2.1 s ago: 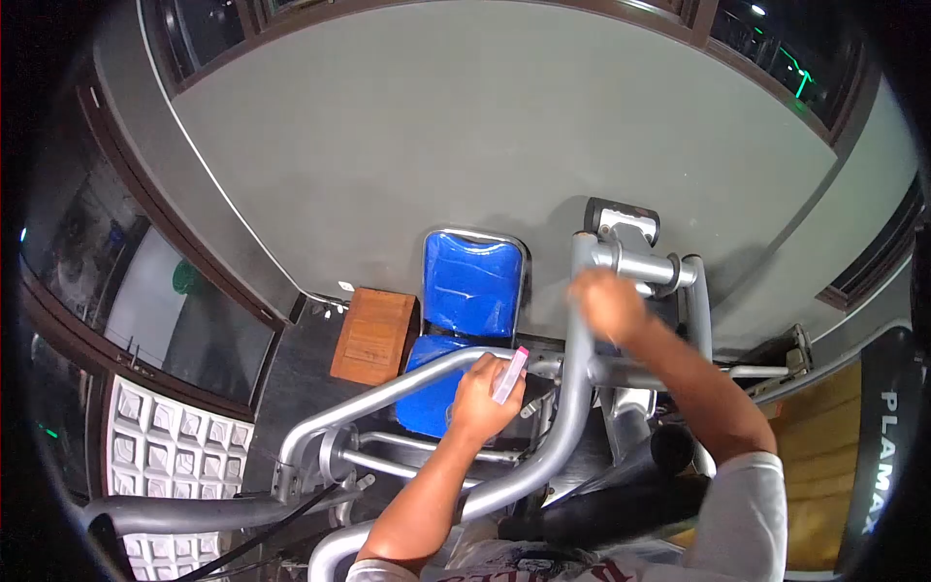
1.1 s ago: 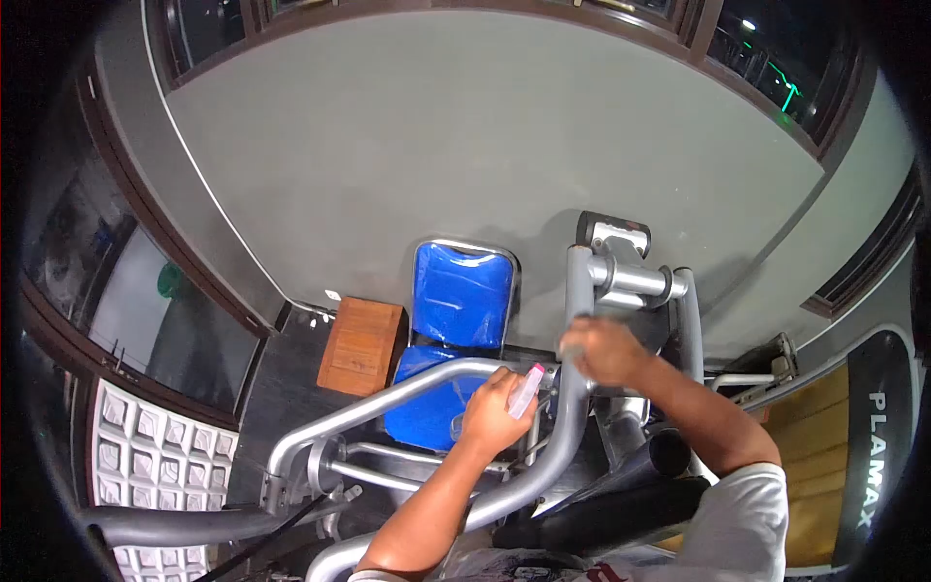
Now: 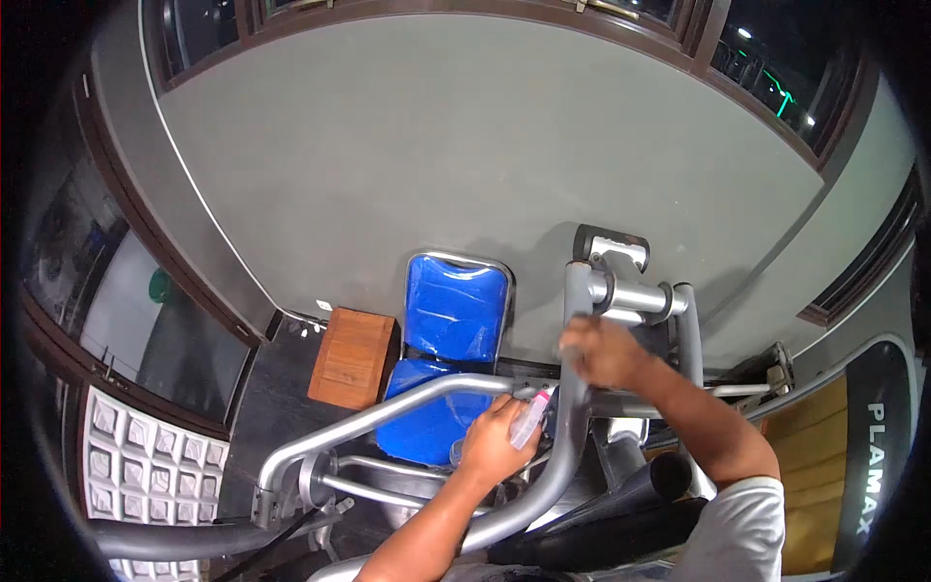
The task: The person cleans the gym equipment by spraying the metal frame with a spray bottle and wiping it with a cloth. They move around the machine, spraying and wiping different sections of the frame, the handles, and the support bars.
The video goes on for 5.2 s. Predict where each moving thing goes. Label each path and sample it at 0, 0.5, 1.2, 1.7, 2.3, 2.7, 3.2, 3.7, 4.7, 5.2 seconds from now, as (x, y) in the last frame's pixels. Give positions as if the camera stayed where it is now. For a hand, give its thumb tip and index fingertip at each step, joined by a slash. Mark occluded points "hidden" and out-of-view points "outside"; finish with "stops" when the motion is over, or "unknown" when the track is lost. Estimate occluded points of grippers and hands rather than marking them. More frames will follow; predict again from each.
grey cleaning cloth: (572, 343) (573, 345) (580, 368) (585, 385) (582, 398) (595, 336) hidden hidden (584, 387) (589, 341)
right hand: (576, 361)/(566, 349) (579, 353)/(570, 344) (585, 376)/(575, 365) (586, 395)/(578, 380) (588, 402)/(575, 392) (590, 333)/(587, 320) (579, 332)/(575, 326) (594, 321)/(583, 310) (590, 396)/(576, 386) (594, 353)/(580, 343)

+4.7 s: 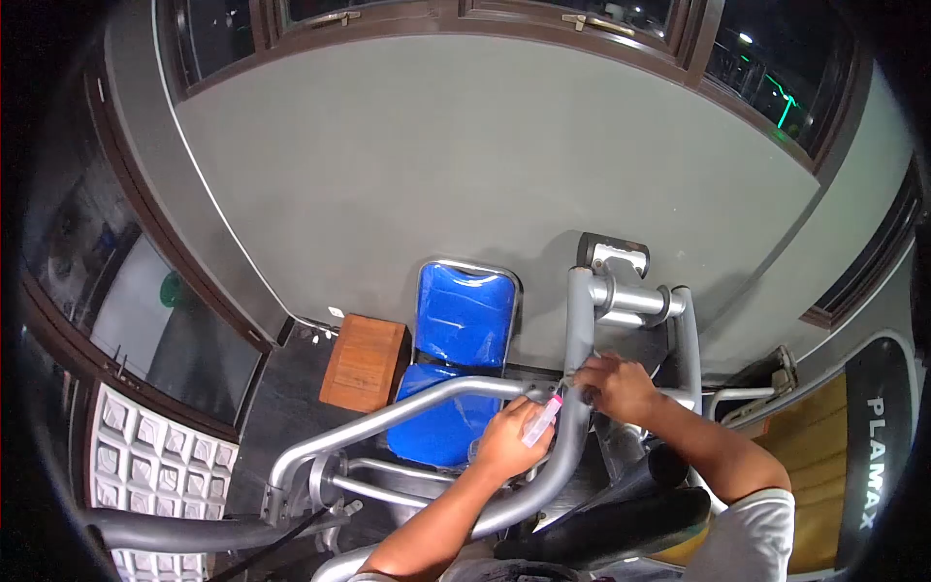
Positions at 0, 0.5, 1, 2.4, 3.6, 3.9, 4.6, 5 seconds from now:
grey cleaning cloth: (585, 381) (590, 339) (593, 303) (588, 299) (588, 348) (588, 360) (570, 332) (587, 272)
right hand: (591, 390)/(578, 380) (595, 350)/(582, 341) (597, 311)/(587, 300) (592, 307)/(583, 298) (596, 310)/(587, 301) (594, 355)/(584, 343) (576, 343)/(571, 339) (589, 286)/(579, 277)

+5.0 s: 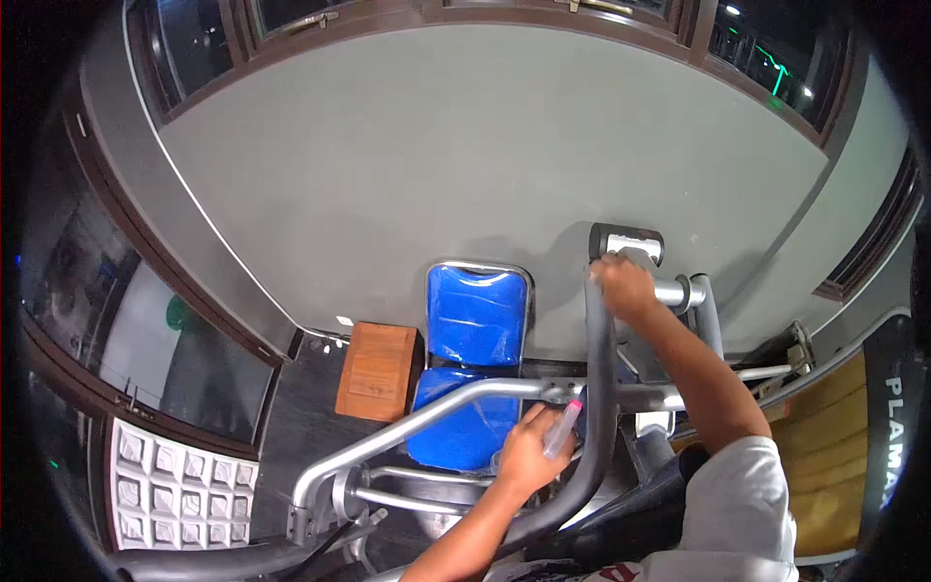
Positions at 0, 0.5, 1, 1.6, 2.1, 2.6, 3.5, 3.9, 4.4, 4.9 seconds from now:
clear spray bottle with pink nozzle: (559, 434) (559, 436) (563, 440) (567, 443) (544, 428) (536, 426) (553, 426) (559, 431) (557, 434) (551, 434)
grey cleaning cloth: (604, 268) (611, 277) (630, 327) (595, 279) (597, 285) (593, 278) (626, 332) (630, 363) (649, 314) (620, 326)
left hand: (566, 429)/(567, 422) (565, 433)/(568, 423) (573, 434)/(574, 427) (576, 435)/(577, 428) (551, 420)/(550, 413) (541, 421)/(535, 409) (559, 426)/(547, 409) (571, 418)/(564, 416) (568, 421)/(565, 415) (568, 414)/(561, 423)
right hand: (607, 283)/(596, 274) (616, 279)/(608, 272) (632, 338)/(624, 324) (605, 286)/(595, 279) (597, 298)/(594, 291) (568, 320)/(570, 311) (625, 324)/(624, 319) (624, 345)/(624, 345) (665, 279)/(667, 275) (622, 315)/(621, 304)

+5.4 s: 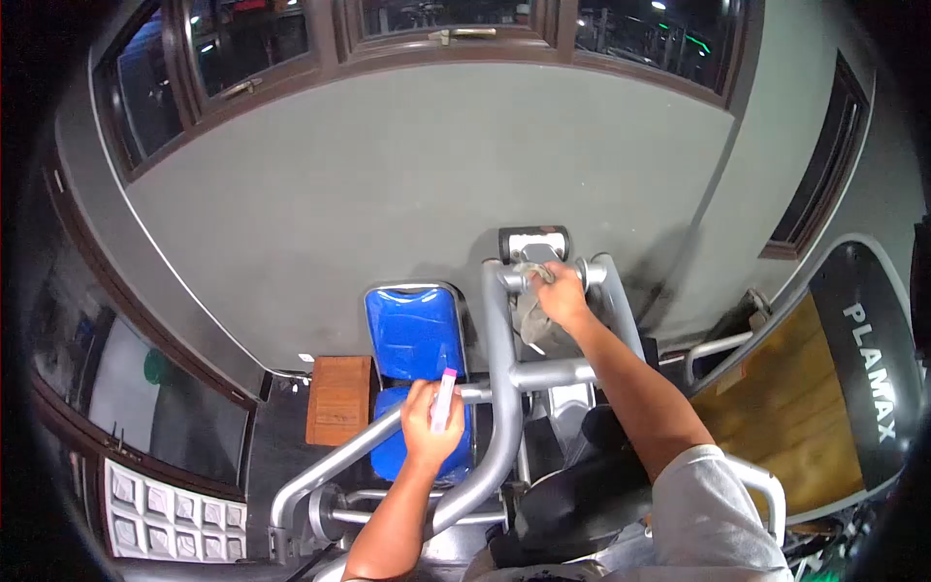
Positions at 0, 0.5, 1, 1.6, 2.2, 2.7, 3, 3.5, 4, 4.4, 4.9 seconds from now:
clear spray bottle with pink nozzle: (441, 407) (449, 405) (446, 404) (449, 405) (454, 408) (466, 406) (464, 405) stops
grey cleaning cloth: (534, 308) (530, 340) (522, 345) (532, 341) (526, 343) (507, 282) (527, 340) (524, 333) (494, 268) (515, 351) (520, 336)
left hand: (454, 389)/(448, 397) (464, 387)/(457, 391) (457, 389)/(452, 390) (460, 396)/(458, 392) (463, 399)/(461, 397) (472, 400)/(465, 391) (473, 400)/(466, 389) (467, 396)/(456, 385) (467, 399)/(460, 388) stops
right hand: (529, 278)/(536, 269) (515, 330)/(520, 321) (510, 334)/(508, 325) (518, 334)/(516, 326) (517, 345)/(510, 333) (503, 298)/(509, 280) (521, 339)/(517, 332) (520, 335)/(518, 331) (501, 279)/(494, 269) (511, 345)/(503, 344) (516, 335)/(509, 330)

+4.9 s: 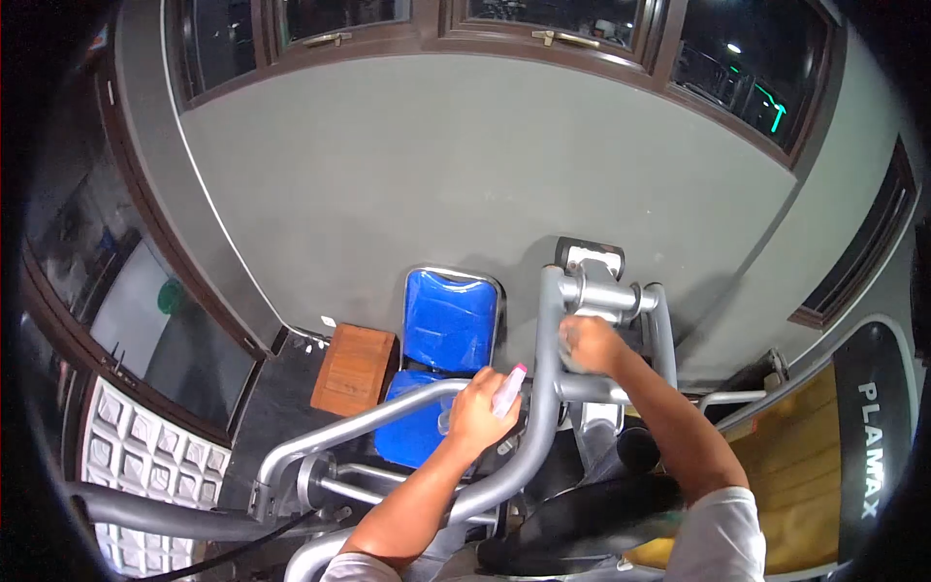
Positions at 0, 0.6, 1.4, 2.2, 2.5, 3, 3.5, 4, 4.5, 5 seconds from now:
clear spray bottle with pink nozzle: (505, 397) (495, 393) (500, 395) (480, 396) (494, 410) (483, 400) (459, 444) outside outside outside
grey cleaning cloth: (570, 346) (567, 320) (572, 338) (542, 324) (548, 277) (572, 313) (620, 432) outside (618, 542) (582, 454)
left hand: (511, 393)/(510, 387) (503, 388)/(502, 382) (509, 390)/(507, 381) (490, 392)/(488, 388) (502, 403)/(504, 399) (494, 396)/(492, 390) (481, 423)/(474, 431) outside outside outside
right hand: (567, 344)/(562, 338) (566, 312)/(561, 301) (570, 318)/(554, 310) (550, 337)/(539, 337) (551, 295)/(548, 293) (567, 299)/(567, 291) (616, 393)/(611, 378) (731, 570)/(736, 547) (644, 519)/(648, 496) (582, 430)/(574, 412)

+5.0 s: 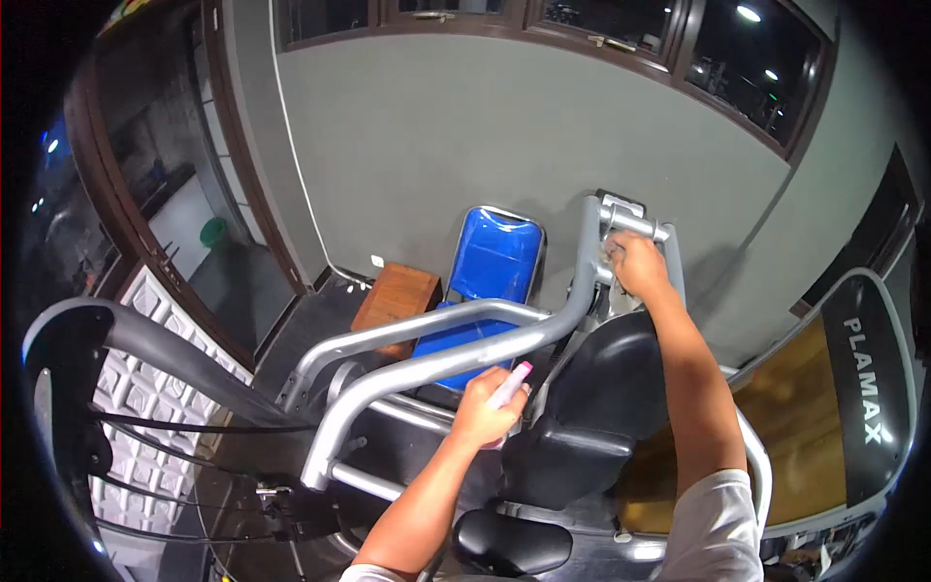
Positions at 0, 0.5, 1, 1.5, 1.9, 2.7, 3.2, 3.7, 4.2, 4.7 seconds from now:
clear spray bottle with pink nozzle: (500, 400) (506, 390) (480, 376) (476, 367) (472, 369) (492, 384) stops
grey cleaning cloth: (618, 276) (592, 305) (574, 335) (581, 318) (590, 296) (590, 307) (567, 348) (562, 351) (556, 354) hidden
left hand: (525, 388)/(517, 391) (520, 381)/(513, 382) (495, 373)/(494, 371) (491, 357)/(486, 361) (484, 362)/(480, 362) (509, 378)/(505, 377) (503, 376)/(499, 376) (503, 367)/(499, 367) (505, 376)/(502, 373) (501, 375)/(502, 368)
right hand: (618, 253)/(612, 242) (590, 270)/(591, 264) (570, 294)/(572, 294) (579, 278)/(582, 278) (589, 257)/(593, 257) (590, 271)/(590, 264) (562, 323)/(563, 322) (587, 268)/(590, 266) (561, 321)/(562, 321) (590, 258)/(594, 255)

